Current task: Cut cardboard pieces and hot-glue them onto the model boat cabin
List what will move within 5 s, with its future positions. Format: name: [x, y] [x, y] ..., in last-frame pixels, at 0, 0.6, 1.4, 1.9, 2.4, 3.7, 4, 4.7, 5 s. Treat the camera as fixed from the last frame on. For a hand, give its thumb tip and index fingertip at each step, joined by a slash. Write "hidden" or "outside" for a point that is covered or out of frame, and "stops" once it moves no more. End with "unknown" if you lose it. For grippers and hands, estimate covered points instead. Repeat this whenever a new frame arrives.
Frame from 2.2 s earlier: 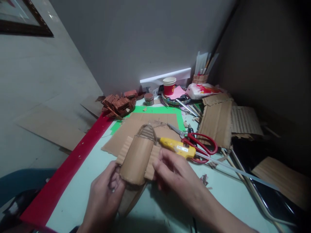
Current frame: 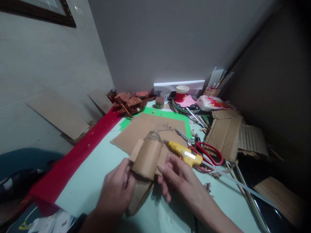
cardboard model boat with curved cabin roof: [146, 163] [146, 162] [146, 169] [151, 170] [146, 163] [151, 166] [145, 162] stops
left hand: [131, 170]/[133, 173] [133, 170]/[132, 171] [140, 168]/[141, 158] [145, 175]/[143, 168] [143, 177]/[134, 173] unknown
right hand: [156, 161]/[162, 172] [157, 160]/[161, 175] [167, 152]/[168, 169] [185, 143]/[178, 163] [176, 150]/[180, 167] [167, 155]/[172, 176] [165, 157]/[171, 178] [155, 167]/[164, 196] [154, 170]/[164, 198]

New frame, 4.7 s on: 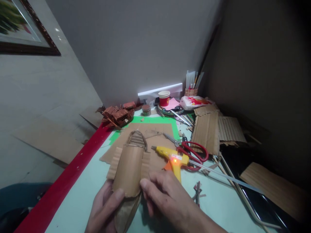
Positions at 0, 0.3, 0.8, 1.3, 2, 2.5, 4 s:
cardboard model boat with curved cabin roof: [129, 173] [130, 175] [134, 179] [136, 182] [134, 176] [131, 174] [94, 179]
right hand: [139, 177]/[150, 207] [139, 180]/[150, 210] [153, 158]/[159, 185] [153, 161]/[158, 181] [149, 168]/[147, 184] unknown

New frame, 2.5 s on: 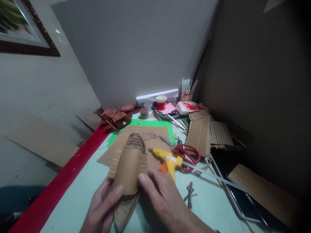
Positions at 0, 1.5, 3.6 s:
cardboard model boat with curved cabin roof: [128, 173] [93, 178] [82, 215]
left hand: [125, 178]/[124, 164] [81, 193]/[93, 173] unknown

